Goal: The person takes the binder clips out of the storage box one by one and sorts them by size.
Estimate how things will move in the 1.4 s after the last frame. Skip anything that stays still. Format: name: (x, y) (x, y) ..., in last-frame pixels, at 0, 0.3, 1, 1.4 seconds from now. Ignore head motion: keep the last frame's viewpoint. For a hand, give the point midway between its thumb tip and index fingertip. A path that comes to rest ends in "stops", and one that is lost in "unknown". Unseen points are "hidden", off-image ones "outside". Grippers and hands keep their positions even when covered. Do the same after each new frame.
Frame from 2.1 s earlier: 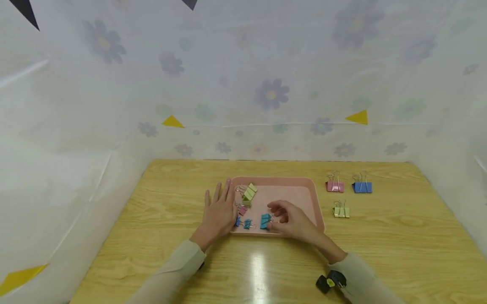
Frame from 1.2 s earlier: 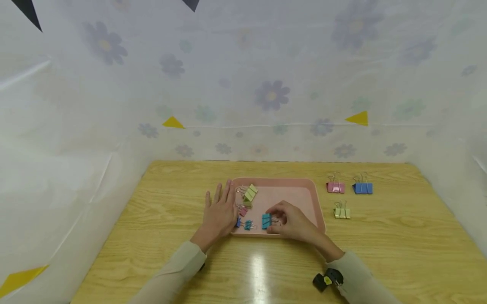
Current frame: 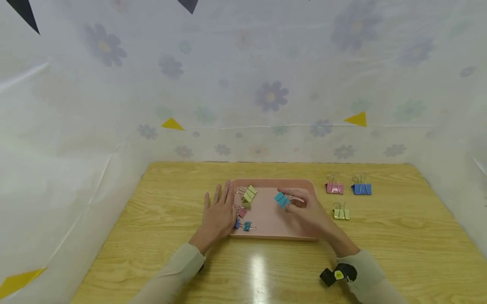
medium teal binder clip: (282, 200) (285, 197) (290, 196) (294, 201)
right hand: (284, 197) (288, 195) (295, 194) (297, 199)

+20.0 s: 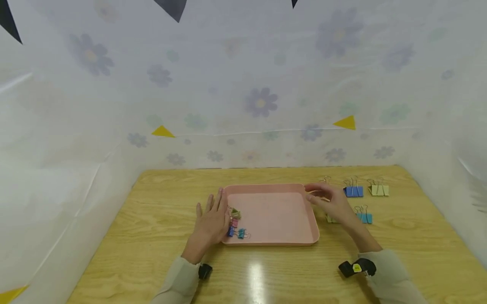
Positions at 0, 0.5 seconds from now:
right hand: (310, 192) (299, 196)

